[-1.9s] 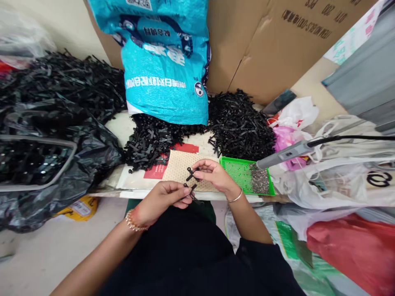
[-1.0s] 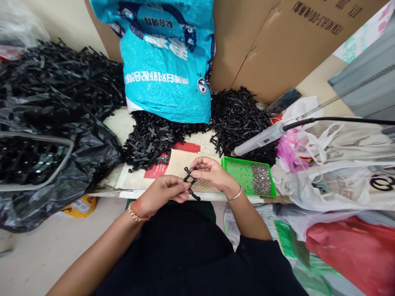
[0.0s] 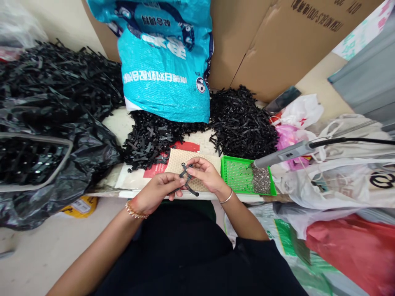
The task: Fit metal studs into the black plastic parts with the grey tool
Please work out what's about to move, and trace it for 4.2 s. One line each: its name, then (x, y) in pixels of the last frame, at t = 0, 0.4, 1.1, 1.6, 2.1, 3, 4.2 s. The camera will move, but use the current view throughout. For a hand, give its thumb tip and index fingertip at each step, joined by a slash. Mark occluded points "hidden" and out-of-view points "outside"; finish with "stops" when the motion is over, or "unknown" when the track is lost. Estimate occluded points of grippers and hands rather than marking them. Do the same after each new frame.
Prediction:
grey electric screwdriver: (283, 155) (283, 155) (283, 155) (283, 155) (272, 144) (257, 140) (247, 152)
black plastic part assembly: (188, 179) (183, 176) (189, 182) (200, 168) (215, 167) stops
left hand: (188, 181)/(184, 189) (184, 178)/(175, 166) (187, 184)/(184, 184) (204, 169)/(199, 168) (221, 168)/(215, 166) stops
right hand: (187, 171)/(188, 165) (186, 172)/(189, 171) (192, 187)/(193, 178) (251, 159)/(283, 149) (241, 148)/(250, 131) (237, 140)/(235, 139) (252, 143)/(256, 143)

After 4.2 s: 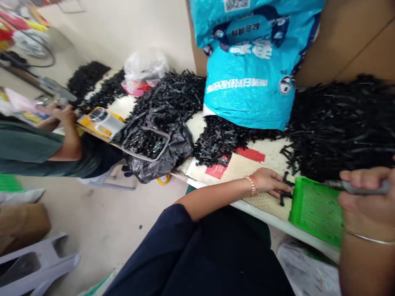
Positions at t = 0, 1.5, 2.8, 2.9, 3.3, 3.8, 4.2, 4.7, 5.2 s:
grey electric screwdriver: (364, 187) (378, 176) (352, 172) (350, 166) (385, 174) (376, 172) (367, 171) (384, 175) (380, 189)
right hand: (379, 175)/(394, 176) (348, 165)/(339, 161) (323, 167)/(320, 165) (318, 166)/(314, 165) (352, 168)/(340, 160) (347, 168)/(342, 164) (342, 166)/(339, 164) (356, 168)/(354, 164) (348, 179)/(337, 173)

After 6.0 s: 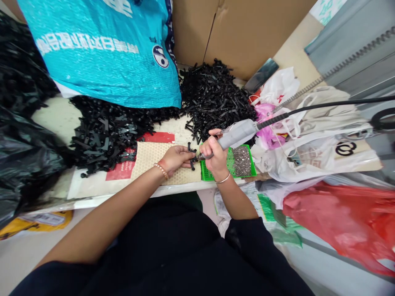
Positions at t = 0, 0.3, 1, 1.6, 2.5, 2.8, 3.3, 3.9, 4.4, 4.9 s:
grey electric screwdriver: (233, 137) (234, 137) (223, 136) (247, 126) (231, 126) (231, 126) (237, 127) (231, 127) (230, 128) (225, 130)
right hand: (211, 136)/(211, 134) (210, 137)/(211, 135) (197, 143)/(198, 140) (225, 125)/(225, 123) (213, 127)/(214, 126) (214, 127)/(215, 125) (219, 125)/(220, 120) (209, 126)/(210, 125) (208, 127)/(209, 126) (203, 130)/(206, 129)

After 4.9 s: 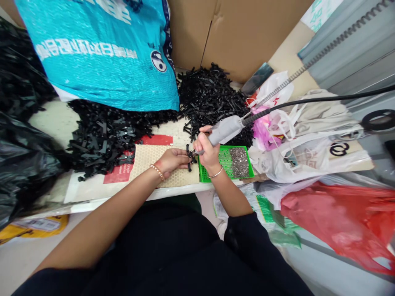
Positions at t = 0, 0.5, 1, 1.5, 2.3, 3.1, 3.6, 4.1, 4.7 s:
grey electric screwdriver: (222, 132) (213, 128) (238, 137) stops
black plastic part assembly: (190, 158) (188, 158) (183, 153) (48, 151) hidden hidden hidden hidden hidden
left hand: (195, 161)/(192, 157) (196, 160)/(193, 157) (190, 150)/(186, 148) outside/(40, 139) outside outside outside outside outside
right hand: (200, 133)/(203, 131) (193, 134)/(194, 132) (192, 166)/(219, 152) (62, 151)/(52, 138) outside outside outside unknown

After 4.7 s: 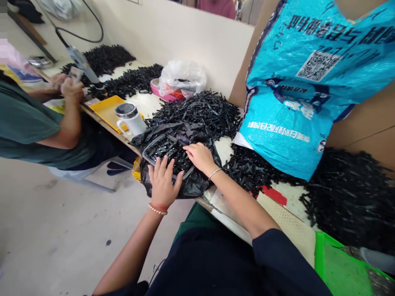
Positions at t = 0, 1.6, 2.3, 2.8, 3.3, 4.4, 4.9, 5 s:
black plastic part assembly: hidden hidden hidden (269, 214) (294, 243) (277, 232) (268, 219) (271, 223)
thin black plastic strip: hidden hidden (363, 217) (301, 239) (297, 248) hidden hidden hidden
left hand: (182, 172)/(176, 159) (247, 224)/(237, 215) (223, 135)/(220, 133) (278, 227)/(273, 218) (303, 256)/(300, 253) (280, 229)/(268, 230) (269, 216)/(263, 219) (272, 218)/(266, 221)
right hand: (187, 152)/(183, 149) (306, 202)/(298, 200) (355, 215)/(349, 209) (316, 243)/(308, 233) (314, 255)/(302, 249) (277, 183)/(279, 184) (285, 198)/(287, 194) (290, 202)/(293, 199)

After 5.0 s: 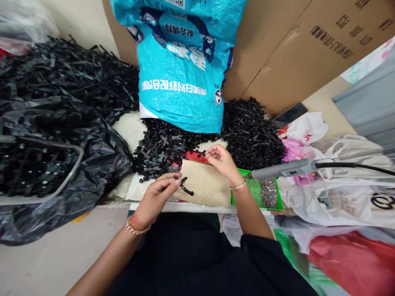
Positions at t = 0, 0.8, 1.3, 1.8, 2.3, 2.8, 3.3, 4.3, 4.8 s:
grey electric screwdriver: (284, 169) (284, 169) (284, 169) (284, 169) (284, 169) (284, 169) (284, 169) (284, 169) (270, 153)
black plastic part assembly: (185, 187) (204, 205) (207, 208) (213, 212) (211, 210) (207, 202) (205, 198) (205, 200) (226, 181)
black cross-shaped plastic piece: (203, 153) (203, 189) (210, 191) (206, 190) (204, 189) (204, 187) (204, 186) hidden hidden
left hand: (182, 182)/(182, 187) (207, 202)/(204, 201) (207, 205)/(205, 204) (216, 211)/(212, 215) (214, 208)/(208, 211) (212, 204)/(206, 204) (209, 198)/(202, 199) (210, 200)/(202, 199) (231, 179)/(226, 178)
right hand: (206, 157)/(208, 154) (206, 190)/(197, 185) (214, 195)/(208, 180) (210, 193)/(211, 183) (210, 191)/(211, 183) (209, 193)/(209, 180) (208, 191)/(211, 180) (212, 205)/(211, 200) (262, 157)/(261, 147)

